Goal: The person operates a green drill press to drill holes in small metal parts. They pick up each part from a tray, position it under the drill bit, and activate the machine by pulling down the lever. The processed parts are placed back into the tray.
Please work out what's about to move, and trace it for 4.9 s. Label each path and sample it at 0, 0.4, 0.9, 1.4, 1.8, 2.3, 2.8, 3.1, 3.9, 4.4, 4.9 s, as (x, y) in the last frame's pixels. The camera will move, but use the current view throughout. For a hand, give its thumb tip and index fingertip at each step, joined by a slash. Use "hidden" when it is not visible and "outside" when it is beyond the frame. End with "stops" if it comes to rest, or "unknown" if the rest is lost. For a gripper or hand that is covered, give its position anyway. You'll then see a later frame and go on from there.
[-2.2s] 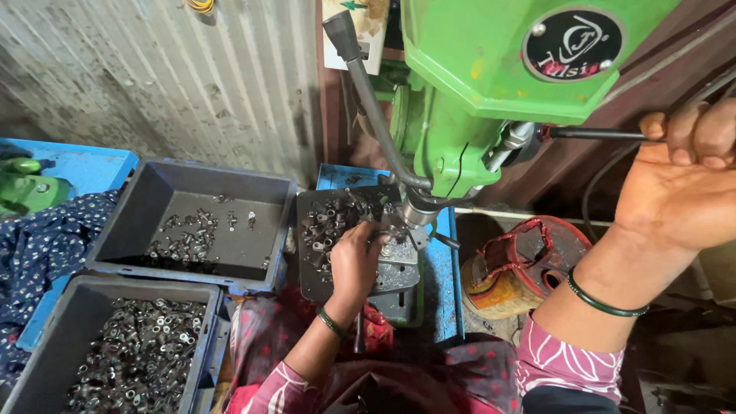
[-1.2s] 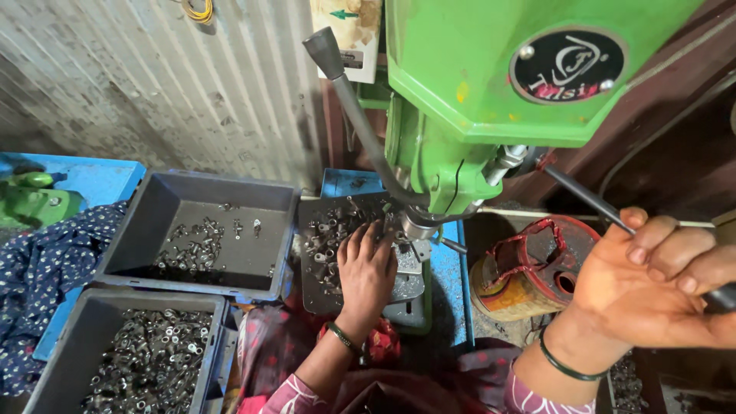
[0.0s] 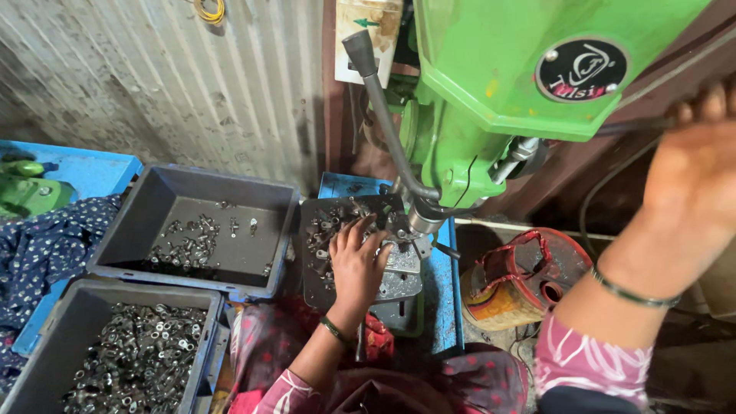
black drill press feed lever: (655, 124) (612, 221) (620, 145) (640, 119) (639, 118) (640, 119) (632, 120) (632, 120) (612, 205) (608, 216) (637, 112)
small metal ring part: hidden hidden hidden hidden hidden (382, 243) (400, 243) stops
left hand: (391, 246)/(385, 232) (381, 255)/(378, 241) (396, 245)/(391, 236) (317, 237)/(306, 221) (356, 251)/(351, 234) (385, 250)/(377, 234) (403, 250)/(390, 225) (400, 252)/(387, 230) (405, 248)/(389, 239) (404, 248)/(390, 236) (388, 236)/(385, 240)
right hand: outside/(720, 142) (716, 293)/(661, 282) (726, 166)/(674, 179) (724, 113)/(667, 138) outside/(675, 139) outside/(681, 136) outside/(685, 139) outside/(688, 139) outside/(674, 266) outside/(656, 282) outside/(716, 137)

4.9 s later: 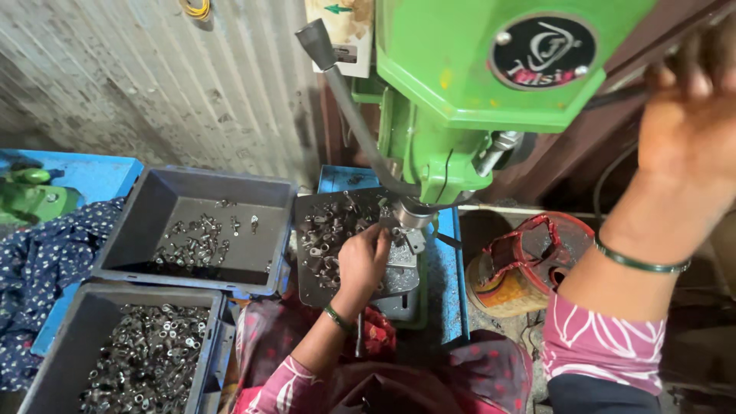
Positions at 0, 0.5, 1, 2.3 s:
black drill press feed lever: (639, 91) (603, 214) (623, 161) (613, 194)
left hand: (384, 231)/(381, 234) (384, 228)/(384, 234) (387, 224)/(386, 226) (392, 247)/(387, 221)
right hand: outside/(728, 115) outside/(661, 275) outside/(700, 205) (732, 271)/(667, 258)

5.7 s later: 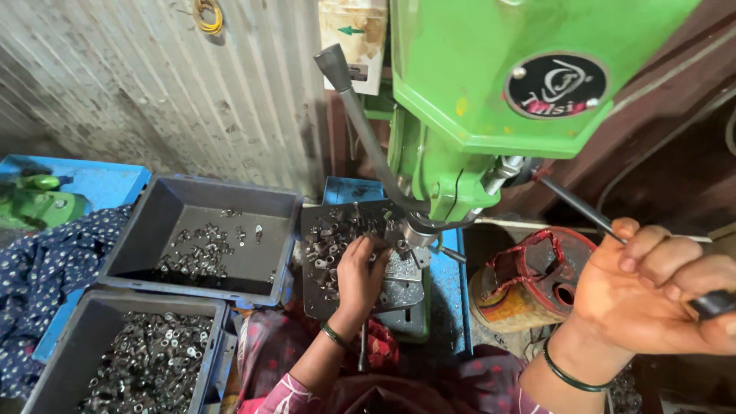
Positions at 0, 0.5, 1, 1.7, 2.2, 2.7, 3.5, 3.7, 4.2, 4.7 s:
black drill press feed lever: (609, 228) (608, 228) (639, 132) (636, 133) (607, 223) (611, 227) (642, 137) (640, 133) (632, 134) (641, 133)
left hand: (388, 252)/(382, 248) (389, 250)/(381, 247) (379, 248)/(373, 243) (387, 261)/(389, 250) (400, 274)/(396, 243) (380, 264)/(371, 237) (306, 238)/(296, 225) (357, 207)/(349, 194) (349, 207)/(350, 198) (374, 239)/(363, 230)
right hand: outside/(664, 292) outside/(665, 292) outside/(713, 147) outside/(705, 152) outside/(666, 287) (733, 321)/(663, 293) outside/(699, 159) outside/(704, 154) outside/(711, 154) outside/(714, 157)

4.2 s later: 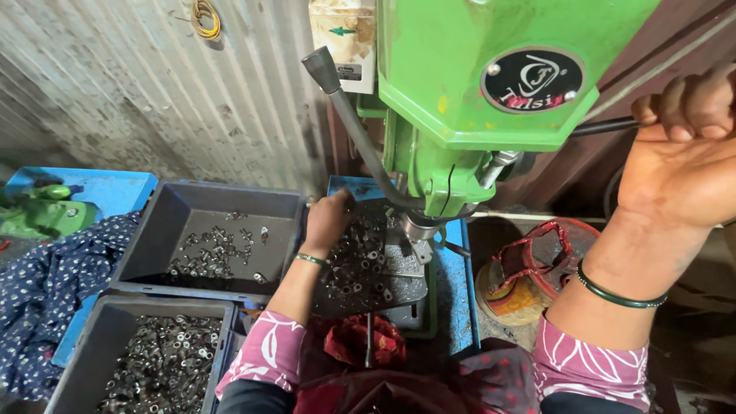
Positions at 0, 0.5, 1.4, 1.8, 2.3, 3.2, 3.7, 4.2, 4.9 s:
black drill press feed lever: (630, 123) (639, 122) (622, 173) (606, 219) (622, 179) (642, 102) (626, 173) (604, 220) (654, 118)
small metal ring part: hidden (377, 239) (401, 245) (399, 244) hidden hidden hidden hidden hidden
left hand: (351, 206)/(352, 197) (377, 237)/(366, 228) (395, 249)/(385, 242) (387, 248)/(374, 235) (364, 240)/(354, 231) (396, 255)/(394, 241) (394, 250)/(393, 239) (393, 250)/(391, 239) (346, 238)/(350, 231)
right hand: outside/(711, 140) outside/(714, 143) outside/(693, 224) outside/(662, 286) outside/(701, 233) outside outside/(731, 227) (720, 307)/(678, 292) outside/(731, 162)

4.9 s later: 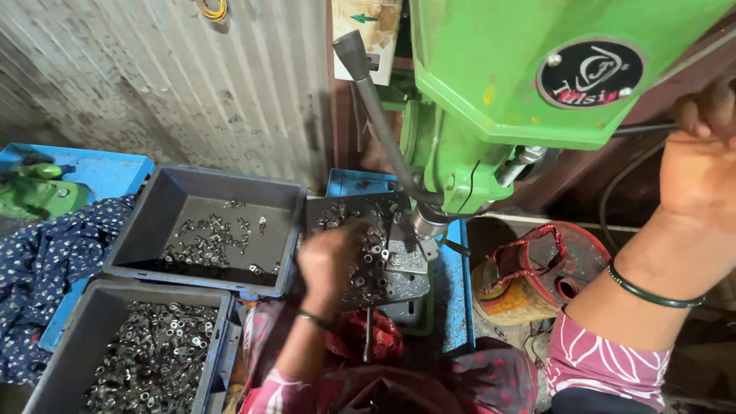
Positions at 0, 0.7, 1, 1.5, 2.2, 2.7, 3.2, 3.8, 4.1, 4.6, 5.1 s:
black drill press feed lever: (665, 127) (654, 125) (647, 125) (653, 128) (650, 131) (615, 227) (616, 226) (632, 182) (611, 223) (628, 209) (642, 138)
small metal ring part: hidden hidden hidden (352, 204) (404, 244) (403, 242) (401, 240) (403, 234) (402, 233) (404, 237) hidden
left hand: (348, 232)/(352, 225) (343, 204)/(347, 202) (342, 208)/(338, 201) (353, 209)/(349, 196) (400, 250)/(390, 243) (394, 249)/(391, 238) (392, 244)/(388, 241) (395, 229)/(393, 229) (394, 231)/(394, 228) (397, 233)/(396, 238) (390, 249)/(386, 242)
right hand: outside outside outside/(733, 159) outside/(735, 159) outside/(731, 169) outside/(675, 300) outside/(680, 295) outside/(695, 235) outside/(667, 291) outside/(692, 264) outside/(727, 171)

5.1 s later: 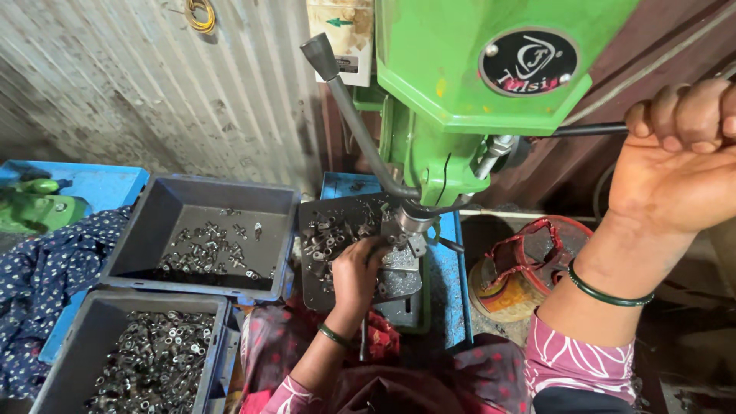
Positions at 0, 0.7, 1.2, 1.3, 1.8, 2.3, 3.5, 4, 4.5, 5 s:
black drill press feed lever: (621, 128) (592, 209) (593, 213) (595, 211) (631, 117) (632, 116) (619, 125) (593, 211) (593, 205) (616, 112)
left hand: (383, 248)/(379, 242) (387, 243)/(378, 228) (387, 243)/(373, 223) (387, 243)/(374, 223) (328, 234)/(318, 221) (365, 246)/(354, 231) (402, 248)/(388, 232) (398, 243)/(380, 218) (358, 234)/(341, 219) (381, 232)/(379, 241)
right hand: outside/(705, 156) outside/(663, 260) (724, 305)/(653, 275) (730, 300)/(661, 270) (714, 100)/(699, 141) (713, 100)/(698, 143) outside/(708, 153) (726, 299)/(656, 271) (734, 289)/(661, 260) outside/(712, 123)

